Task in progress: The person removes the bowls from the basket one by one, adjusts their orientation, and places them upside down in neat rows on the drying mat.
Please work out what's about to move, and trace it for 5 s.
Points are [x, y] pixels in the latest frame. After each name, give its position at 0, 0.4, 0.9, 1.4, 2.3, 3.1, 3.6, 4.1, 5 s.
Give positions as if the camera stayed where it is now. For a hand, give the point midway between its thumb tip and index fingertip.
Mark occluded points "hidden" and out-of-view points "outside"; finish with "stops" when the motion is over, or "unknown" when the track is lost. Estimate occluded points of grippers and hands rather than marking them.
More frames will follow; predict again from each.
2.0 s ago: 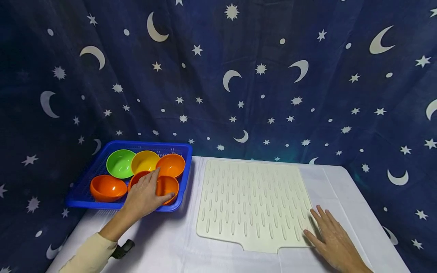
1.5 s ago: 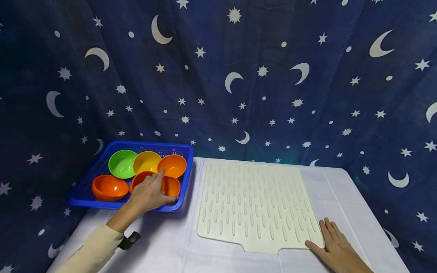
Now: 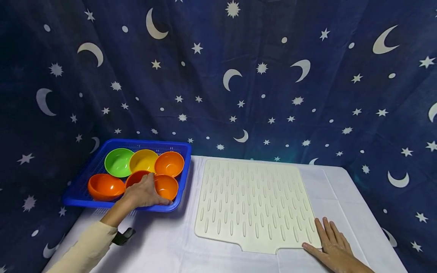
orange plastic bowl: [165, 187] [163, 178] [165, 175] [172, 172] [196, 181] [220, 190] [225, 193] [236, 192] [267, 186]
left hand: [163, 190] [160, 180] [163, 176] [172, 174] [194, 180] [219, 190] [225, 192] [236, 193] [266, 188]

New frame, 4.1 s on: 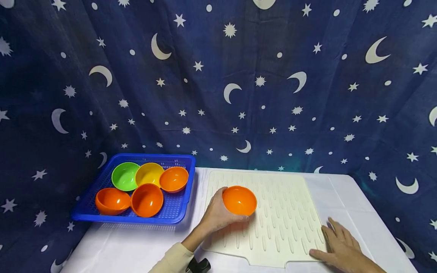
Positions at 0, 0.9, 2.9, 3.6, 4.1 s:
orange plastic bowl: [240, 202] [271, 195] [290, 187] stops
left hand: [240, 203] [270, 197] [289, 207] [289, 214] [281, 212]

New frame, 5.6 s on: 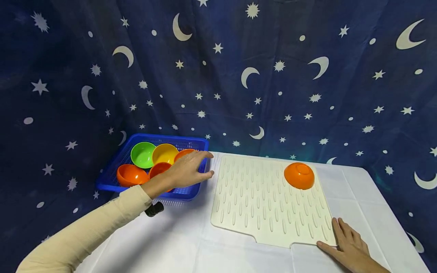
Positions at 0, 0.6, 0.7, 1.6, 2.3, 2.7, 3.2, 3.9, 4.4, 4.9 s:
orange plastic bowl: [160, 171] [160, 171] [160, 171] [169, 176] [172, 169] [182, 168] [192, 165] [212, 167] [241, 170] [259, 181]
left hand: [214, 166] [172, 168] [169, 172] [166, 178] [169, 171] [178, 170] [190, 168] [211, 170] [238, 172] [257, 184]
right hand: [331, 232] [331, 233] [331, 234] [330, 235] [331, 233] [331, 234] [332, 233] [325, 220] [283, 196] [270, 186]

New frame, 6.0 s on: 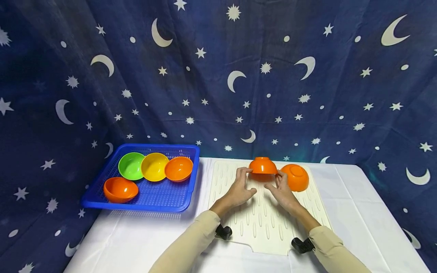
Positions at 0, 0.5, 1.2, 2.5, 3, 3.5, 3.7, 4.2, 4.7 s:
left hand: [256, 180] [256, 195] [260, 202] [219, 189] [162, 176] [124, 185] [122, 189] stops
right hand: [273, 178] [272, 188] [270, 189] [297, 227] [318, 234] [325, 237] [325, 237] unknown

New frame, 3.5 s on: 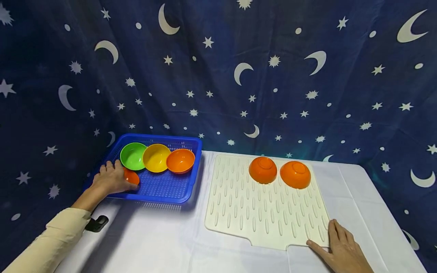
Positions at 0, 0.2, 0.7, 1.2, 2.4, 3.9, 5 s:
orange plastic bowl: [128, 178] [127, 178] [126, 178] [127, 178] [139, 177] [187, 176] [235, 200]
left hand: [126, 175] [123, 179] [121, 180] [120, 180] [130, 174] [184, 181] [233, 201]

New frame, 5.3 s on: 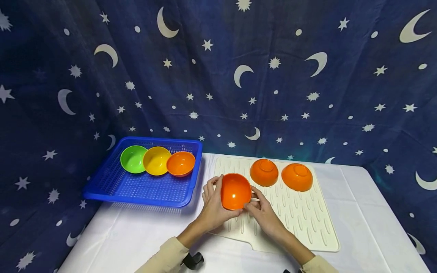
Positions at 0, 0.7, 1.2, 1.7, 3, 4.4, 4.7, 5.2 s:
orange plastic bowl: [236, 192] [232, 166] [231, 168] [232, 172] stops
left hand: [235, 193] [226, 174] [223, 179] [226, 183] [227, 182] [226, 183] [227, 184] [229, 192]
right hand: [248, 195] [242, 176] [239, 183] [239, 187] [238, 186] [240, 185] [241, 188] [256, 209]

